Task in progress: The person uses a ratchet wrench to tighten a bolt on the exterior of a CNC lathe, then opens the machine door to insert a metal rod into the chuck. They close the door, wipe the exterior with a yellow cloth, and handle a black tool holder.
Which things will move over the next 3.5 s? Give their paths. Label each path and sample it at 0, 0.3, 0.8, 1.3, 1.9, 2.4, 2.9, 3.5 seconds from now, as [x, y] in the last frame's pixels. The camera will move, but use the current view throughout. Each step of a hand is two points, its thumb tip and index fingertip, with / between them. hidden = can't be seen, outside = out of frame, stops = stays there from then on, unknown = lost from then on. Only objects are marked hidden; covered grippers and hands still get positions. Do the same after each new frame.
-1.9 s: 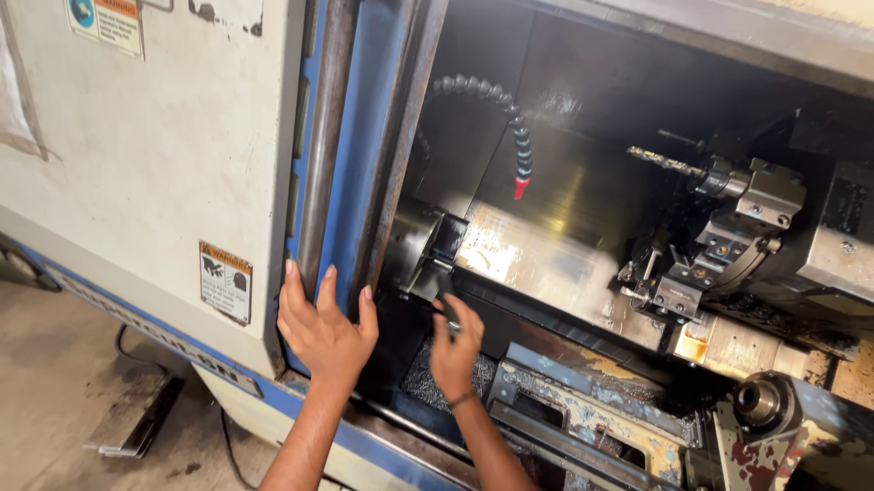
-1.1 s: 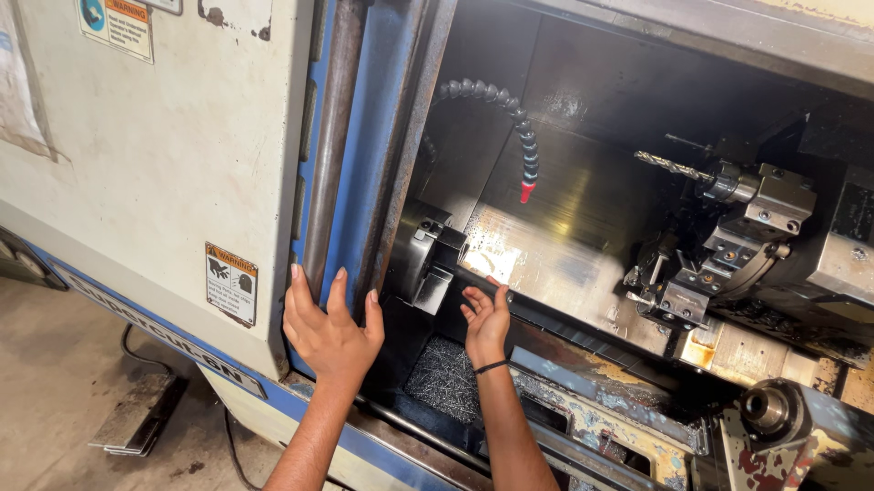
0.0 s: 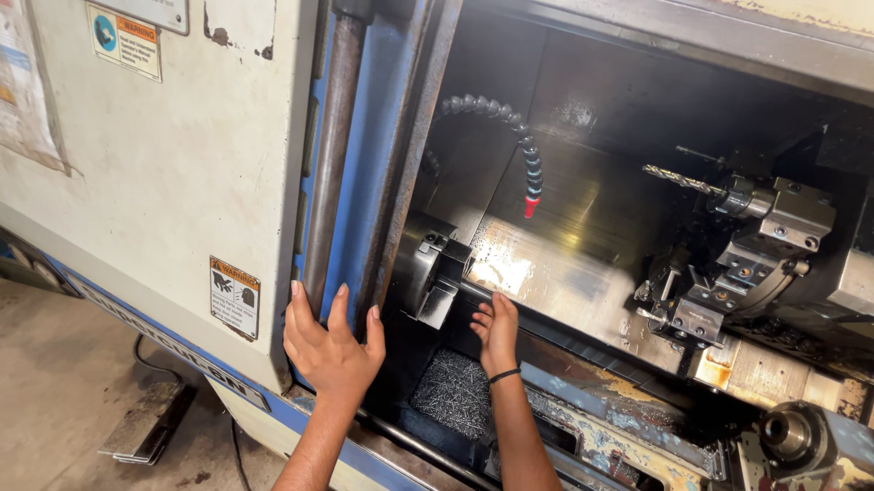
right hand: [497, 297]/[491, 294] [488, 303]/[490, 291] [485, 308]/[488, 297] [486, 306]/[488, 296] [548, 376]/[550, 361] [577, 453]/[575, 431] [584, 475]/[581, 454] outside

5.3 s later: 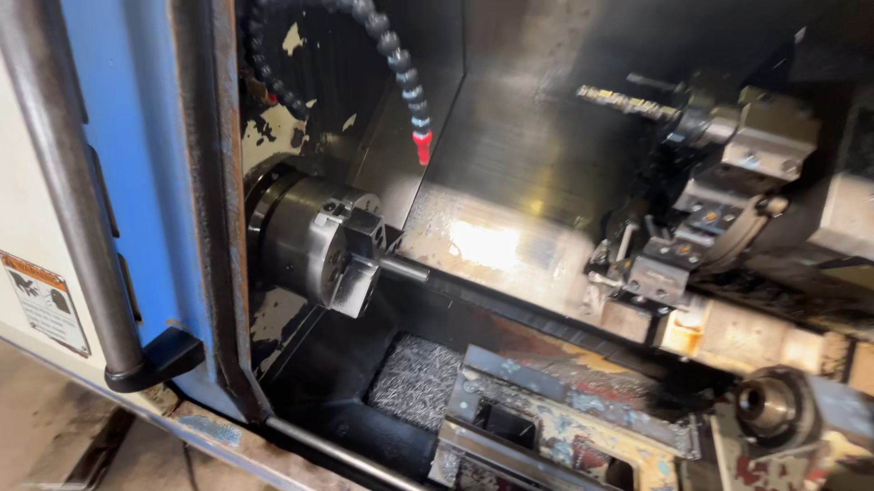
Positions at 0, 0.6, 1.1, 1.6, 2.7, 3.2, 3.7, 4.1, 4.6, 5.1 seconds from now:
steel rod workpiece: [404, 269] [404, 269] [404, 269] [404, 269] [404, 269] [404, 269] [404, 269] [404, 269] [423, 290] hidden
blue sliding machine door: [130, 205] [130, 205] [130, 205] [130, 205] [130, 205] [130, 205] [130, 205] [130, 205] [130, 205] [176, 236]
right hand: [507, 413]/[499, 418] outside outside unknown

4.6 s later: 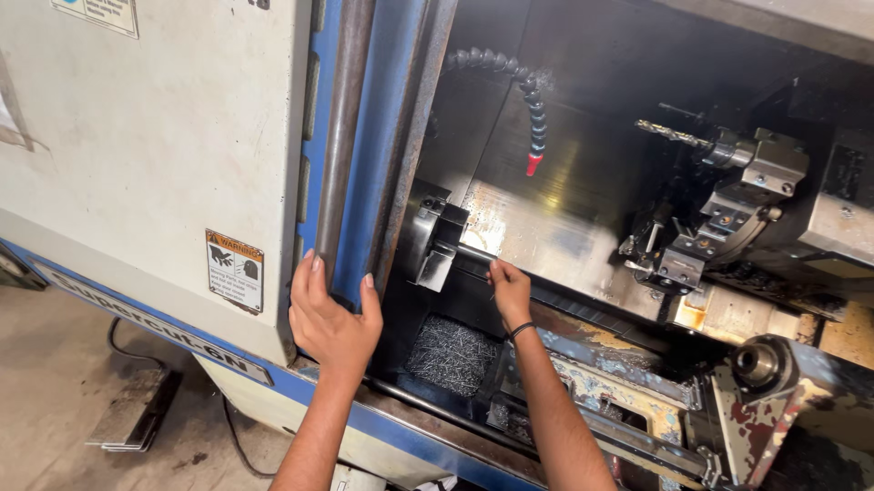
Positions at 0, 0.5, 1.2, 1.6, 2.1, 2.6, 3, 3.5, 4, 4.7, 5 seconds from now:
blue sliding machine door: [355, 170] [361, 184] [659, 241] [730, 260] [744, 236] [588, 334] stops
left hand: [362, 273]/[314, 259] [389, 281]/[343, 253] [710, 431]/[698, 378] [834, 485]/[825, 425] outside/[832, 434] [807, 478]/[815, 429] outside/[806, 448] outside/[573, 489] outside outside outside
right hand: [493, 263]/[489, 264] [581, 399]/[570, 388] outside outside outside outside outside outside outside outside outside

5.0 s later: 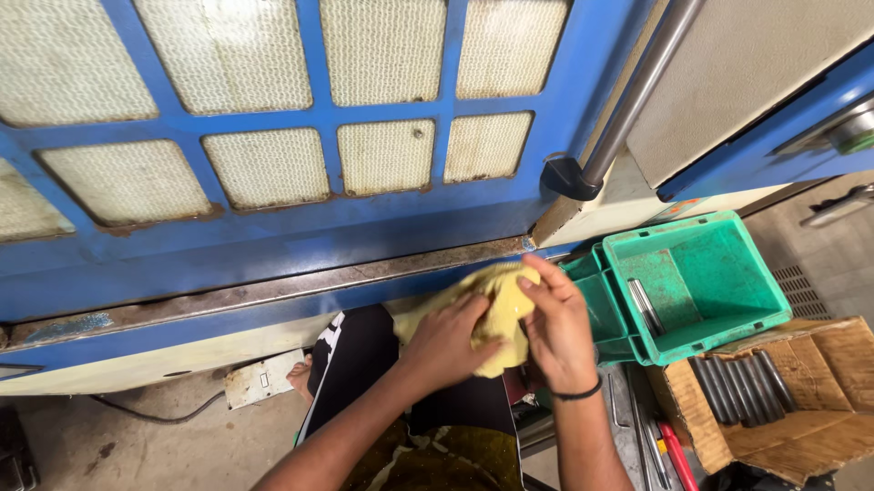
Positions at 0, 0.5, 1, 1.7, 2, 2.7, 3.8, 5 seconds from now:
yellow cloth: [485, 316] [509, 298] [462, 315] [500, 274] [418, 404] [416, 403] [429, 389] [429, 389]
bored steel rod: [576, 325] [576, 325] [576, 325] [576, 325] [576, 325] [576, 325] [576, 313] [586, 409]
left hand: [502, 337]/[484, 323] [490, 305]/[482, 293] [469, 288]/[468, 285] [307, 253]/[308, 246] outside [510, 364]/[507, 331] [516, 349]/[523, 350] [568, 418]/[576, 416]
right hand: [526, 283]/[526, 262] [567, 277]/[576, 247] [505, 328]/[503, 305] [737, 292]/[726, 288] outside [470, 450]/[475, 421] [564, 329]/[578, 328] [593, 428]/[578, 388]

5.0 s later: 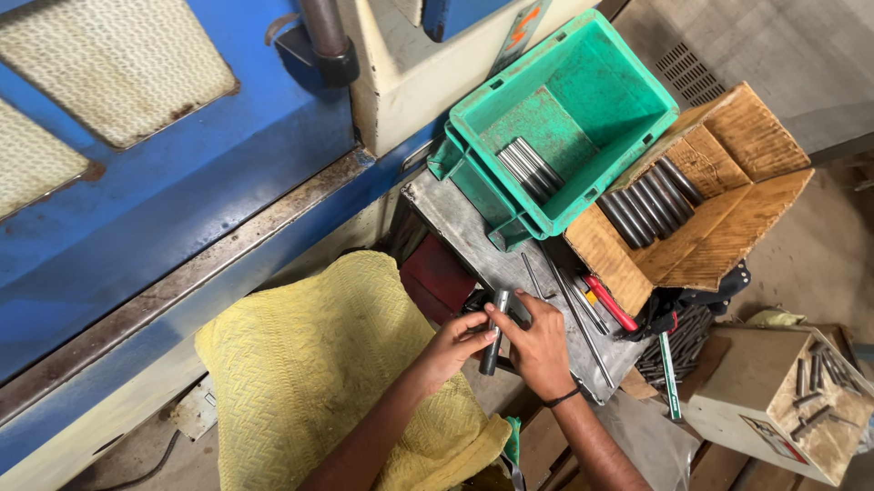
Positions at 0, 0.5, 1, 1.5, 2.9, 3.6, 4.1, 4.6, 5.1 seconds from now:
bored steel rod: [494, 331] [475, 319] [480, 319] [483, 324] [475, 280] [468, 292] [456, 285] [443, 277] [441, 269]
left hand: [493, 333]/[502, 325] [474, 322]/[482, 308] [485, 331]/[483, 306] [486, 343]/[482, 310] [482, 311]/[464, 285] [480, 299]/[474, 282] [445, 277]/[455, 277] [448, 277]/[439, 264] [448, 276]/[437, 261]
right hand: [518, 333]/[488, 305] [532, 298]/[548, 293] [496, 312]/[497, 285] [487, 300]/[494, 287] [471, 273]/[491, 257] [475, 267]/[470, 257] [513, 301]/[534, 291] [428, 358]/[442, 325] [464, 347]/[471, 324]

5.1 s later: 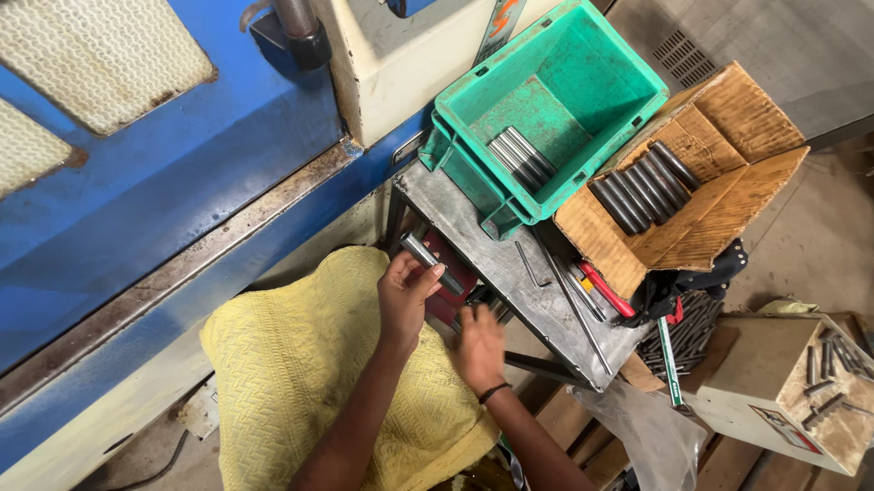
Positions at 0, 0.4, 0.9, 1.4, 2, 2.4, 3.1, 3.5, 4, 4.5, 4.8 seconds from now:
black dotted cloth: [691, 278] [691, 278] [674, 290] [846, 294] [399, 297] [401, 292] [391, 289] [400, 290] [402, 295] [395, 313] [399, 313]
bored steel rod: [432, 263] [457, 285] [482, 293] [467, 286] [418, 291] [432, 312] [389, 294] [410, 307] [419, 320] [399, 301] [380, 287]
left hand: [439, 271]/[428, 256] [461, 286]/[455, 269] [483, 295]/[483, 277] [464, 286]/[466, 268] [425, 306]/[417, 293] [428, 320]/[425, 300] [401, 308]/[390, 287] [408, 309]/[403, 287] [417, 321]/[418, 301] [412, 313]/[412, 294] [384, 293]/[382, 271]
right hand: [460, 342]/[466, 319] [494, 354]/[488, 338] [700, 251]/[725, 251] outside [452, 281]/[413, 274] [450, 284]/[431, 280] [429, 263]/[408, 270] [449, 273]/[427, 277] [433, 286]/[428, 289] [445, 268]/[412, 285] [453, 254]/[425, 277]

